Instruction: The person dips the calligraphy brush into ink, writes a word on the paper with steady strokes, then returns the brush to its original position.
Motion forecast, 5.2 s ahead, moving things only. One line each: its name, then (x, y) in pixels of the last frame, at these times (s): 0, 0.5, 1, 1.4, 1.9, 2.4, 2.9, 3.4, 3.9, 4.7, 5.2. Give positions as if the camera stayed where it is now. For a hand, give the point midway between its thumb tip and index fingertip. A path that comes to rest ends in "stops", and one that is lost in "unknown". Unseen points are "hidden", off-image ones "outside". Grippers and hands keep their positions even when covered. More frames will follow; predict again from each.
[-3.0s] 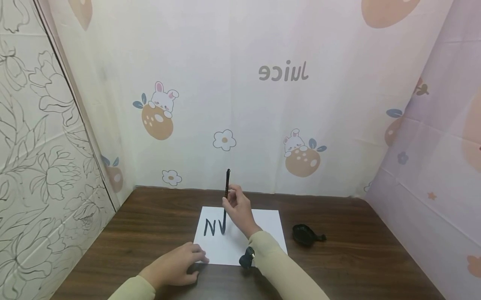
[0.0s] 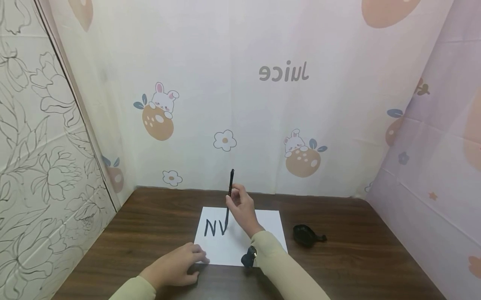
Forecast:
black calligraphy brush: (229, 199) (229, 197) (231, 196) (232, 196) (232, 194) (233, 194) (234, 193) (235, 192) (238, 191) stops
right hand: (234, 193) (235, 192) (236, 191) (237, 191) (238, 190) (238, 189) (239, 188) (242, 187) (245, 186) (247, 188) (248, 189)

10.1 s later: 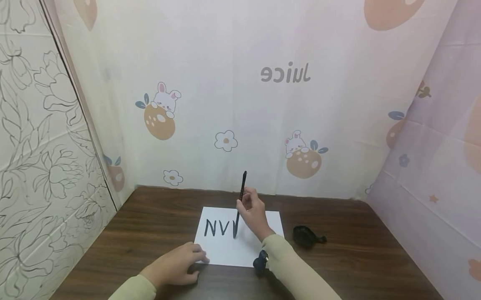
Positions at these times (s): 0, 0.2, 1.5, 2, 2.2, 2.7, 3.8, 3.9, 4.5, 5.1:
black calligraphy brush: (240, 203) (240, 204) (247, 195) (247, 193) (248, 194) (248, 194) (248, 197) stops
right hand: (246, 198) (246, 198) (253, 190) (255, 189) (255, 189) (256, 190) (254, 193) stops

